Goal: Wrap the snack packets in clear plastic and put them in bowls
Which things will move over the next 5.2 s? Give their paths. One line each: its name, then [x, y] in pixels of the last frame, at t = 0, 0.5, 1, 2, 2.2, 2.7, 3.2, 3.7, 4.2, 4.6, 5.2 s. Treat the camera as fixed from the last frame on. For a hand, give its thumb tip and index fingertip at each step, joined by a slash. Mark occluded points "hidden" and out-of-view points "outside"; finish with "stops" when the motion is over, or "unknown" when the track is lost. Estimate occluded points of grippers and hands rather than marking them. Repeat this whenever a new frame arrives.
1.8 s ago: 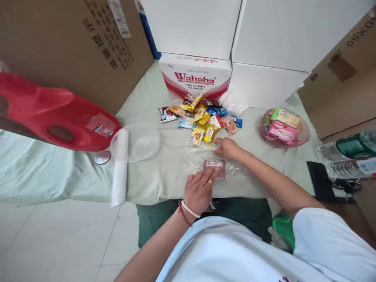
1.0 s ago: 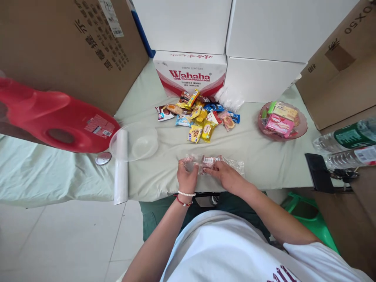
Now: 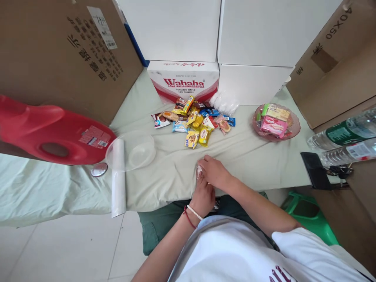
reddish-brown snack packet: [203, 170] [201, 171] [203, 165] [283, 127] [285, 125] stops
clear plastic wrap sheet: [202, 169] [200, 170] [202, 165] [283, 127] [285, 125] stops
clear plastic wrap sheet: hidden hidden hidden hidden hidden hidden [245, 115] [219, 170] [216, 170] [216, 176] [206, 180]
clear plastic wrap sheet: hidden hidden hidden hidden hidden hidden [222, 103] [205, 109] stops
left hand: [212, 188]/[218, 175] [195, 180]/[194, 174] [196, 183]/[196, 178] [181, 189]/[185, 184] [181, 188]/[185, 184] [180, 188]/[185, 183] [183, 184]/[185, 182] [221, 173]/[219, 174] [202, 173]/[199, 177] [214, 181]/[208, 176] [196, 175]/[191, 172]
right hand: [201, 168]/[199, 169] [200, 172]/[196, 171] [204, 174]/[198, 168] [289, 125]/[289, 124] [297, 120]/[295, 118] [202, 95]/[207, 95] [249, 119]/[249, 120] [227, 178]/[222, 178] [227, 167]/[228, 169] [229, 168]/[229, 169] [222, 180]/[223, 176]

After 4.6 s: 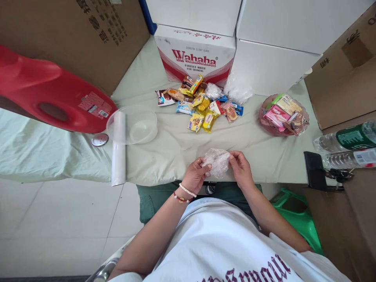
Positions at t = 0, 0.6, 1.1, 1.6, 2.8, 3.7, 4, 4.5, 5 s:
clear plastic wrap sheet: [216, 162] [207, 164] [211, 161] [207, 162] [202, 162] [214, 161] [216, 153] [205, 154] [212, 159]
left hand: [214, 166]/[208, 161] [196, 158]/[191, 154] [201, 156]/[190, 154] [198, 159]/[189, 151] [190, 154]/[185, 141] [207, 154]/[209, 156] [204, 150]/[202, 155] [184, 145]/[184, 152] [197, 153]/[193, 144]
right hand: [231, 156]/[229, 157] [222, 166]/[223, 163] [229, 161]/[228, 159] [220, 163]/[222, 164] [214, 154]/[213, 149] [229, 168]/[226, 164] [233, 160]/[231, 160] [227, 148]/[228, 152] [234, 146]/[234, 150]

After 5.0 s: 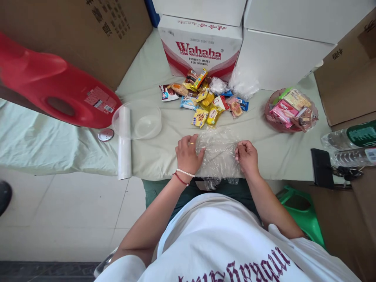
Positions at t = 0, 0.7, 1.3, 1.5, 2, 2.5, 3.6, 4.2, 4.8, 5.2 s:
yellow cookie packet: [200, 118] [200, 118] [200, 118] [200, 118] [201, 114] [215, 154] [213, 150] stops
red and white snack packet: [220, 103] [220, 103] [220, 103] [220, 103] [220, 103] [220, 103] [231, 102] [223, 131] [230, 110] [230, 110]
brown and orange snack packet: hidden hidden [191, 76] [191, 76] [191, 76] [191, 76] [191, 76] [191, 76] [190, 75] [194, 55]
left hand: [202, 148]/[198, 139] [208, 155]/[203, 142] [196, 154]/[189, 141] stops
right hand: [239, 141]/[239, 146] [236, 142]/[234, 143] [226, 157]/[221, 147] [244, 139]/[242, 137] [204, 118]/[199, 114] [213, 159]/[212, 154] [239, 103]/[237, 105] [229, 125]/[229, 129] [196, 75]/[198, 77] [193, 62]/[196, 59]

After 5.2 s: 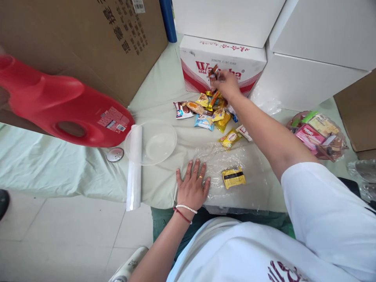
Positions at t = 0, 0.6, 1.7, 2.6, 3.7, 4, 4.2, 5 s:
clear plastic wrap sheet: [233, 179] [233, 179] [233, 179] [229, 171] [227, 173] [228, 176] [228, 175] [234, 173]
brown and orange snack packet: [214, 74] [228, 178] [230, 175] [230, 175] [225, 173] [225, 175] [226, 175] [228, 172]
left hand: [208, 178]/[206, 164] [208, 178]/[205, 162] [203, 177]/[199, 162] [200, 165]/[199, 167] [222, 185]/[227, 180] [192, 171]/[194, 166] [205, 169]/[199, 170] [230, 188]/[236, 178]
right hand: [212, 81]/[215, 78] [234, 186]/[224, 172] [249, 206]/[242, 184] [256, 170]/[253, 172] [232, 181]/[224, 177] [231, 184]/[217, 178] [230, 185]/[216, 179] [251, 174]/[252, 170]

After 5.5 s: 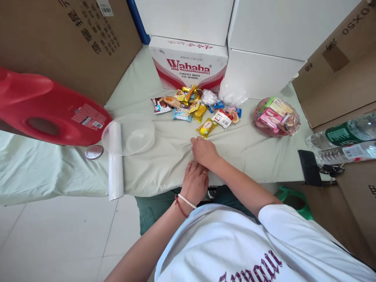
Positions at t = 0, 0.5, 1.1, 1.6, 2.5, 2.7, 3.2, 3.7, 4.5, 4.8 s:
clear plastic wrap sheet: [200, 155] [211, 153] [295, 103] [266, 106] [270, 109] stops
clear plastic wrap sheet: [209, 97] [209, 97] [209, 97] [209, 97] [209, 97] [209, 97] [208, 98] [228, 117] [211, 163] [205, 163]
yellow cookie packet: hidden hidden [295, 103] [266, 106] [270, 109] stops
brown and orange snack packet: [200, 155] [210, 153] [294, 109] hidden hidden hidden hidden hidden hidden hidden
left hand: [205, 175]/[211, 168] [185, 166]/[187, 165] [189, 166]/[191, 163] [189, 166]/[191, 162] [189, 165]/[191, 163] [189, 165]/[191, 163] [188, 166]/[191, 163] [189, 165]/[188, 164] [211, 168]/[204, 165] [199, 167]/[193, 163]
right hand: [193, 146]/[192, 144] [206, 155]/[199, 151] [306, 96]/[307, 96] [262, 101]/[266, 101] [273, 112]/[273, 103] [269, 109]/[267, 101] [214, 96]/[211, 95] [232, 123]/[235, 120] [210, 171]/[215, 153] [226, 153]/[224, 157]

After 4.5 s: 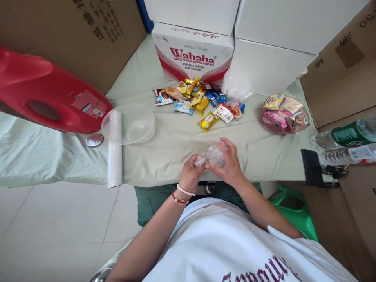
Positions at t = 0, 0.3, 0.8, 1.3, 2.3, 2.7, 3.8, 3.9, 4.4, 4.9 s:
clear plastic wrap sheet: [210, 157] [204, 157] [208, 160] [218, 159] [203, 156] [208, 154] [212, 155] stops
red and white snack packet: [224, 113] [224, 113] [224, 113] [224, 113] [224, 113] [224, 113] [227, 113] [233, 115] [209, 154] [208, 154]
left hand: [210, 162]/[203, 159] [198, 160]/[192, 156] [201, 155]/[192, 152] [198, 155]/[191, 156] [178, 144]/[181, 151] [196, 157]/[196, 150] [196, 162]/[185, 144] stops
right hand: [209, 164]/[215, 147] [226, 147]/[224, 151] [226, 165]/[224, 158] [225, 147]/[226, 151] [223, 138]/[226, 143] [221, 138]/[221, 142] [229, 115]/[231, 110] [239, 113]/[238, 113] [211, 141]/[208, 146] [213, 161]/[204, 149]

